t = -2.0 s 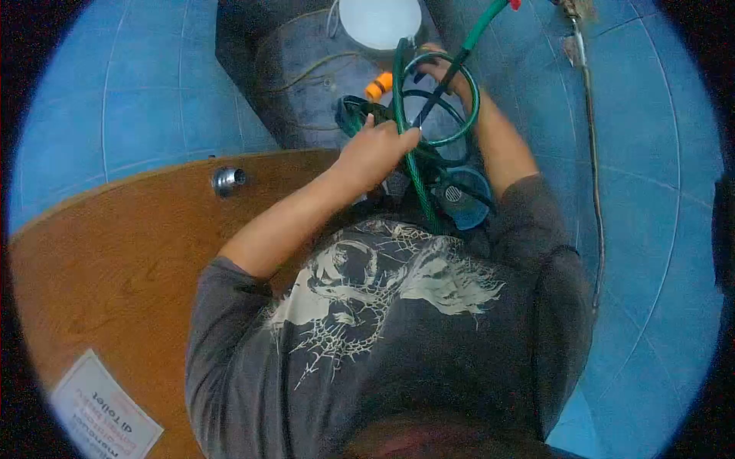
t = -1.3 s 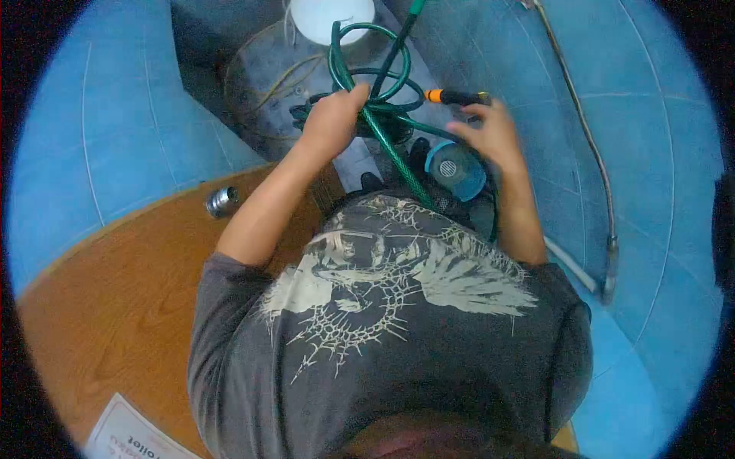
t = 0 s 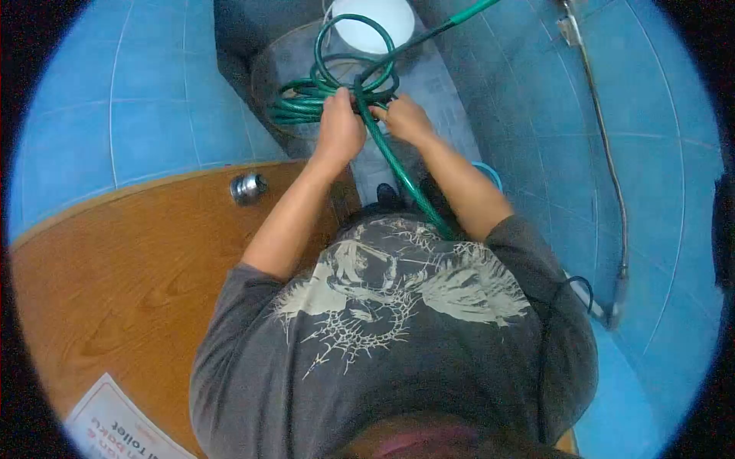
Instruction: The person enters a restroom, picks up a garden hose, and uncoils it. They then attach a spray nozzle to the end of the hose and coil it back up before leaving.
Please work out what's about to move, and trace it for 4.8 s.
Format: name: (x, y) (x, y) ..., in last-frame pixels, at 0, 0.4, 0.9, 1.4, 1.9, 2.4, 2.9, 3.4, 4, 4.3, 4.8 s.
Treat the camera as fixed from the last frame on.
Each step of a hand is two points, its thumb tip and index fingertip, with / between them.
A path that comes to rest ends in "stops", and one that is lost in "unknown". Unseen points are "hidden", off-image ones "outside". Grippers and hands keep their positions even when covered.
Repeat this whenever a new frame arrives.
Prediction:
green garden hose: (339, 98) (332, 99) (346, 98) (343, 105) (325, 113) (304, 133) (320, 131) (367, 151) (373, 129) (405, 86) (404, 73)
black and orange spray nozzle: (385, 102) (381, 96) (377, 93) (363, 93) (348, 92) (331, 92) (398, 77) (410, 30) (460, 83) (475, 61) (457, 50)
left hand: (356, 113)/(351, 101) (348, 128)/(350, 108) (335, 123)/(340, 114) (302, 123)/(301, 119) (250, 177)/(243, 169) (200, 148)/(190, 161) (165, 191)/(164, 185) (155, 253)/(170, 227) (245, 220)/(238, 221) (319, 200)/(312, 199) (372, 224)/(367, 227)
right hand: (369, 112)/(390, 114) (366, 109)/(382, 108) (368, 112)/(378, 107) (366, 118)/(385, 112) (351, 127)/(370, 103) (351, 140)/(353, 116) (413, 99)/(414, 89) (411, 51)/(409, 38) (443, 98)/(452, 86) (451, 71)/(465, 68) (438, 71)/(452, 66)

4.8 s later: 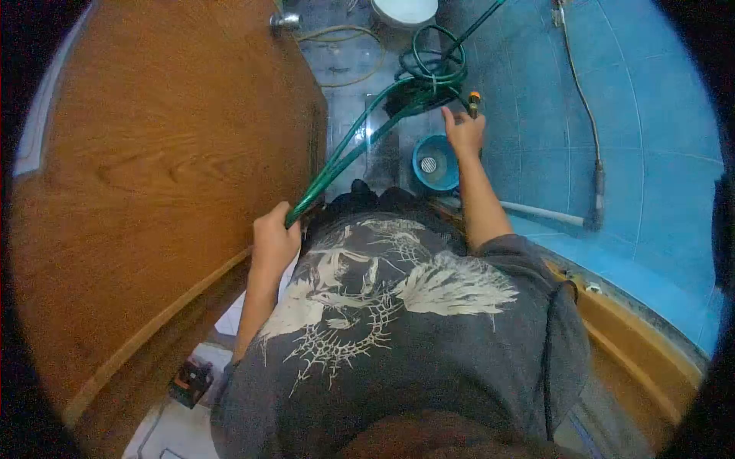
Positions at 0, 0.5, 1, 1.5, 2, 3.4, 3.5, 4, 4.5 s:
green garden hose: (419, 92) (422, 83) (444, 113) (407, 118) (443, 125) (459, 133) (453, 136) (410, 141) (429, 174)
black and orange spray nozzle: (474, 104) (486, 98) (456, 111) (375, 169) (396, 200) (413, 171) (409, 172) (363, 201) (338, 224)
left hand: (302, 217)/(295, 217) (293, 236)/(285, 234) (300, 270)/(291, 267) (352, 281)/(348, 265) (400, 116)/(395, 109) (250, 313)/(257, 315) (250, 317)/(256, 319) (245, 296)/(244, 294) (327, 277)/(320, 277)
right hand: (445, 111)/(459, 115) (463, 114)/(469, 115) (407, 128)/(425, 134) (394, 155)/(388, 169) (416, 211)/(410, 226) (419, 167)/(420, 180) (418, 168)/(416, 180) (370, 207)/(372, 219) (343, 224)/(343, 237)

